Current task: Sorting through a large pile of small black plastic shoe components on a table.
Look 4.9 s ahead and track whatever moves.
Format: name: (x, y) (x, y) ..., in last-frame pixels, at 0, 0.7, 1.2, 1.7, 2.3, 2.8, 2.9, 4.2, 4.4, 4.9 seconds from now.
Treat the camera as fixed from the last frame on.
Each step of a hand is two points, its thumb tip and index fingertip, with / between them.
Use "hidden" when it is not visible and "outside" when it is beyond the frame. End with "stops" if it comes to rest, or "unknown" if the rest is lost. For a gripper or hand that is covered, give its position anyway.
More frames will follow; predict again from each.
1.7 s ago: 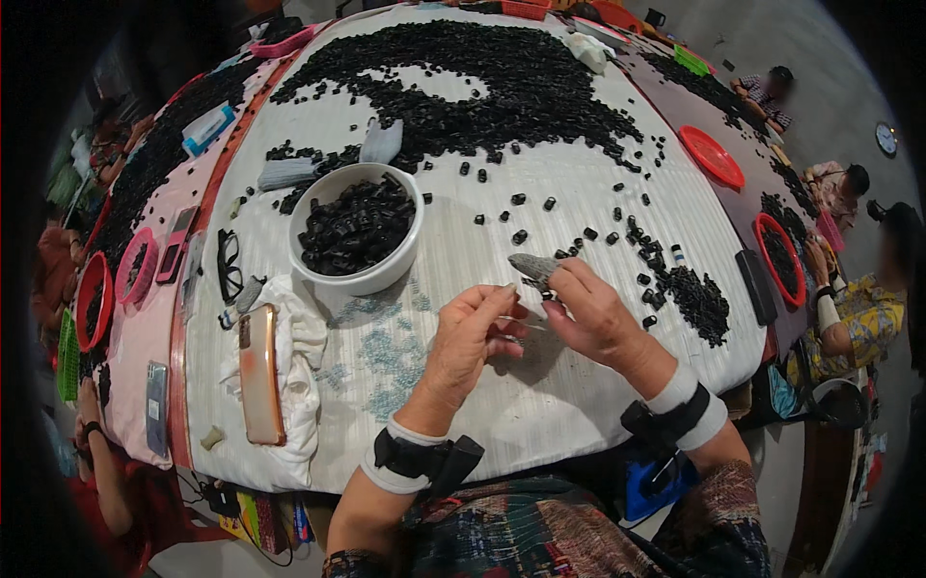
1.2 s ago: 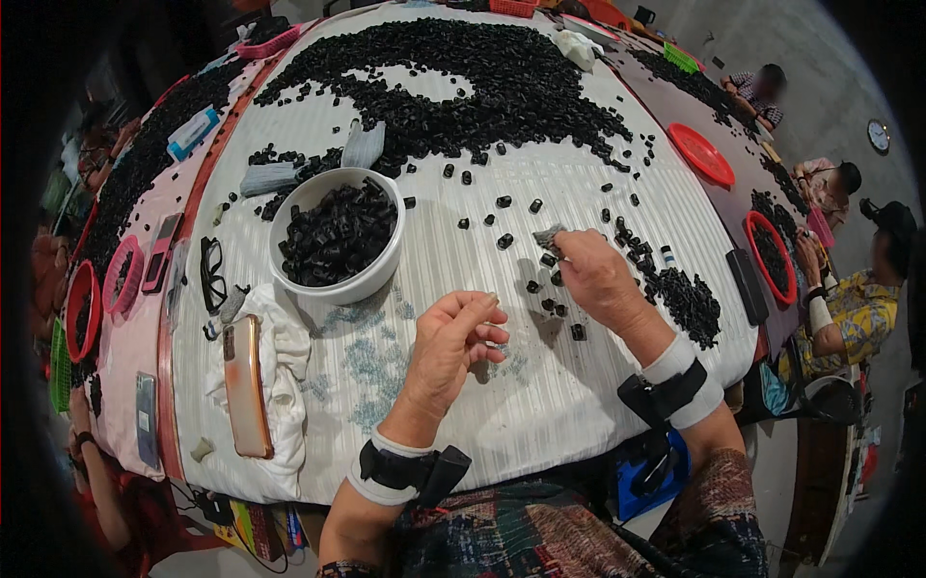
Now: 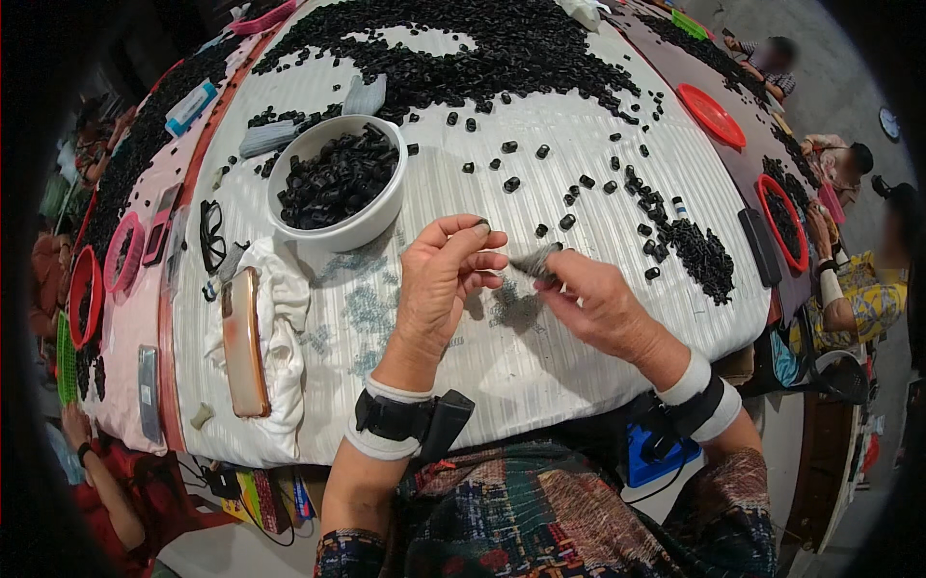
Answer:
small black plastic piece: (547, 279) (500, 229) (501, 229) (516, 253) (534, 263) (528, 264) (527, 263) (523, 248) stops
left hand: (481, 227)/(480, 223) (492, 234)/(493, 226) (495, 234)/(498, 228) (518, 257)/(514, 248) (541, 270)/(529, 271) (533, 274)/(531, 270) (533, 274)/(530, 272) (522, 259)/(523, 252) stops
right hand: (552, 293)/(550, 277) (571, 288)/(560, 276) (574, 290)/(565, 278) (579, 278)/(573, 248) (557, 266)/(544, 241) (552, 271)/(539, 247) (552, 267)/(536, 243) (547, 247)/(543, 230) stops

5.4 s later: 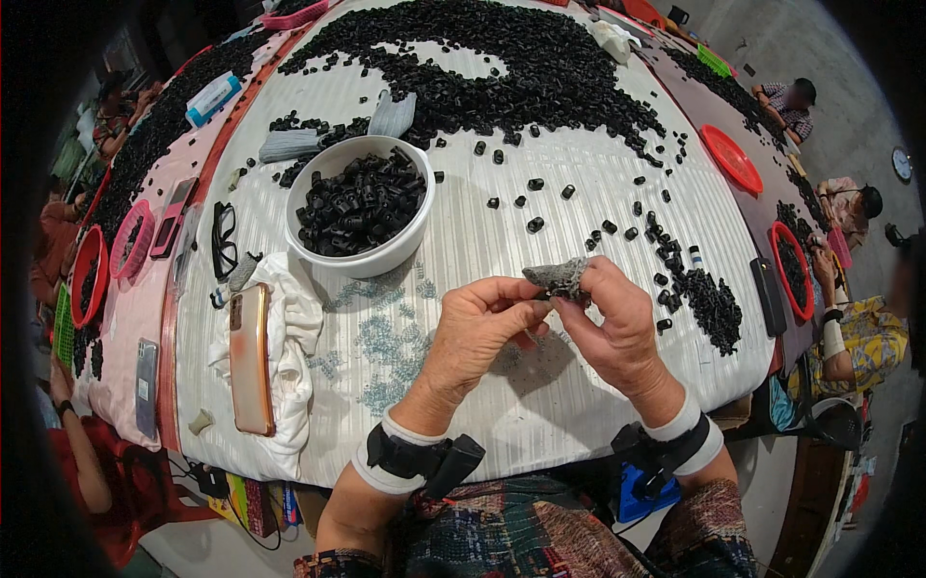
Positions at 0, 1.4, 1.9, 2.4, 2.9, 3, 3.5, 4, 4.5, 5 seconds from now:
small black plastic piece: (544, 295) (532, 280) (539, 287) (540, 287) (537, 289) (540, 291) (541, 295) (542, 298) (544, 301) (555, 320)
left hand: (539, 304)/(539, 295) (526, 289)/(528, 279) (534, 296)/(534, 285) (535, 297)/(536, 286) (537, 297)/(535, 292) (538, 297)/(535, 294) (522, 292)/(532, 293) (530, 299)/(537, 301) (523, 288)/(536, 299) (541, 307)/(547, 311)
right hand: (564, 302)/(565, 287) (571, 269)/(571, 265) (571, 272)/(569, 259) (560, 283)/(568, 268) (557, 291)/(559, 276) (556, 294)/(558, 279) (528, 322)/(544, 284) (536, 325)/(549, 292) (542, 309)/(562, 292) (551, 319)/(564, 305)

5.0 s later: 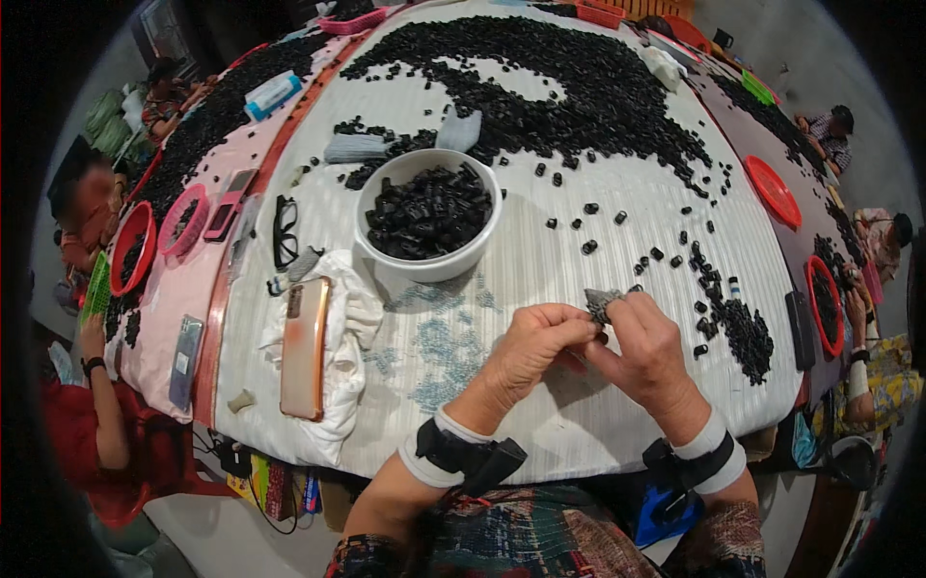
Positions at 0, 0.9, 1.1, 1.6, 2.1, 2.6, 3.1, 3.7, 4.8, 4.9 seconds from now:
small black plastic piece: (600, 337) (622, 319) (583, 273) hidden hidden hidden hidden hidden hidden hidden
small black plastic piece: hidden (650, 348) (650, 348) (650, 348) (650, 348) (649, 340) (593, 320) (590, 313) (598, 325) (602, 328)
left hand: (589, 323)/(594, 327) (591, 301)/(607, 322) (583, 298)/(598, 320) (535, 267)/(553, 289) (528, 270)/(545, 287) (578, 308)/(583, 313) (582, 317)/(584, 310) (572, 307)/(580, 307) (588, 328)/(590, 321) (594, 333)/(602, 328)
right hand: (597, 335)/(610, 323) (631, 316)/(630, 299) (597, 262)/(599, 250) (645, 259)/(652, 254) (674, 338)/(681, 319) (654, 347)/(650, 321) (619, 343)/(619, 304) (632, 337)/(635, 314) (619, 332)/(613, 317) (622, 333)/(618, 317)

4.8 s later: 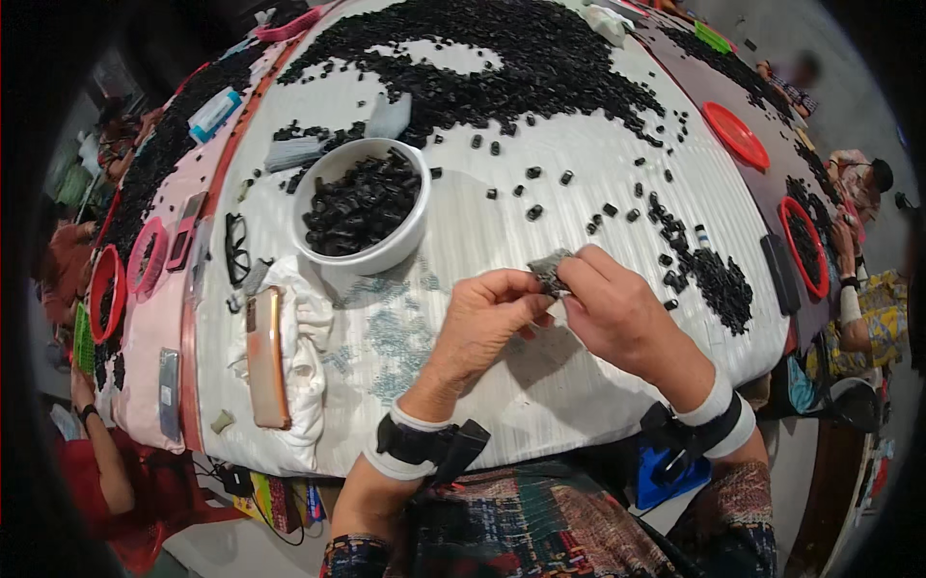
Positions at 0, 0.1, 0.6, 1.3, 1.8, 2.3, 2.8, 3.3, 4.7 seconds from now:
small black plastic piece: (551, 292) (556, 294) (549, 284) (546, 286) (551, 294) (553, 289) (546, 276) (537, 269) (548, 283)
left hand: (545, 295)/(548, 288) (552, 299)/(562, 293) (535, 276)/(546, 271) (546, 293)/(543, 284) (550, 309)/(543, 302) (550, 300)/(550, 286) (540, 288)/(543, 275) (535, 281)/(537, 268) (547, 294)/(546, 285)
right hand: (577, 296)/(567, 282) (582, 297)/(573, 281) (589, 300)/(575, 277) (582, 297)/(569, 268) (574, 298)/(558, 274) (579, 294)/(568, 272) (602, 282)/(589, 256) (590, 281)/(580, 270) (564, 280)/(567, 262)

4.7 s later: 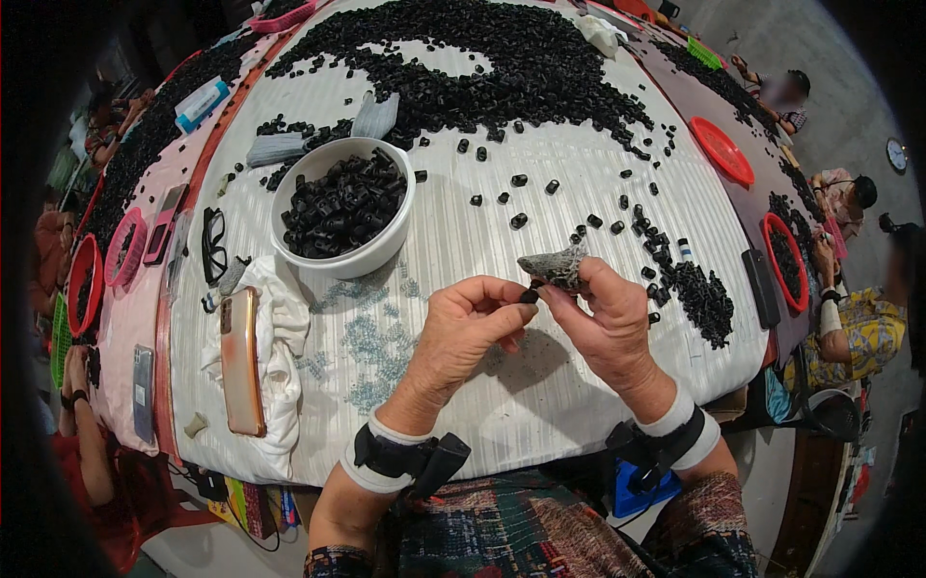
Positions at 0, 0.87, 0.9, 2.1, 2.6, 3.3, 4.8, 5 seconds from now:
left hand: (527, 307)/(526, 298) (528, 312)/(526, 303) (527, 312)/(526, 303) (531, 310)/(529, 305) (518, 307)/(524, 307) (508, 296)/(514, 297) (512, 295)/(519, 295) (516, 296)/(520, 297)
right hand: (545, 293)/(548, 275) (544, 299)/(548, 280) (544, 299)/(548, 280) (553, 305)/(552, 293) (547, 313)/(544, 299) (512, 321)/(523, 288) (519, 315)/(530, 287) (522, 311)/(534, 292)

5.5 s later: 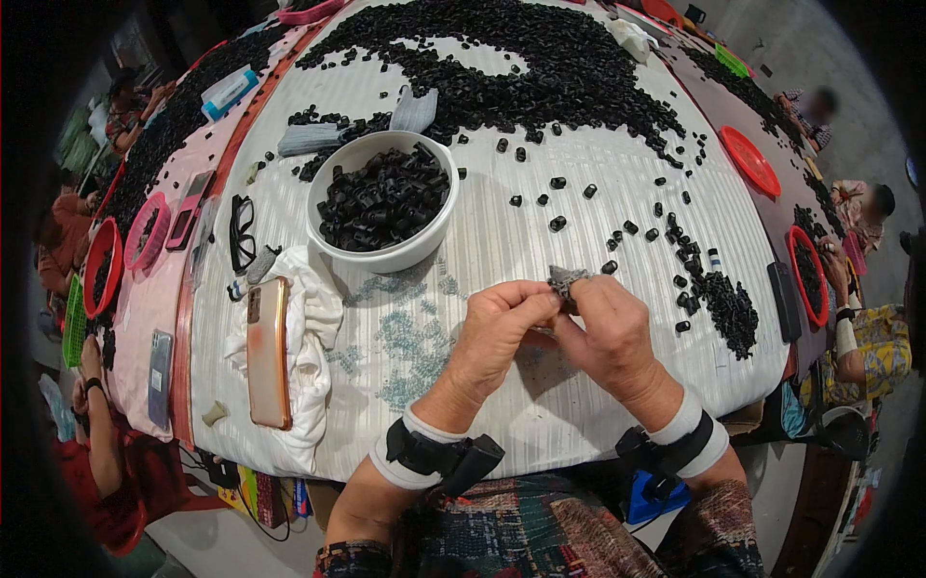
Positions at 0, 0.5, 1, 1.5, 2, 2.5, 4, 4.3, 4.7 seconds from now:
small black plastic piece: hidden (565, 292) (568, 309) (576, 324) (583, 318) (574, 273) hidden hidden hidden
left hand: (553, 297)/(559, 300) (556, 302)/(562, 307) (542, 291)/(558, 305) (561, 316)/(567, 321) (577, 326)/(581, 326) (553, 287)/(568, 297) (486, 247)/(497, 268) (497, 253)/(507, 272) (530, 273)/(533, 284)
right hand: (563, 307)/(576, 303) (565, 322)/(582, 302) (566, 324)/(584, 303) (567, 330)/(586, 317) (599, 322)/(593, 301) (590, 269)/(589, 252) (572, 326)/(559, 312) (595, 320)/(587, 299) (613, 319)/(608, 289)

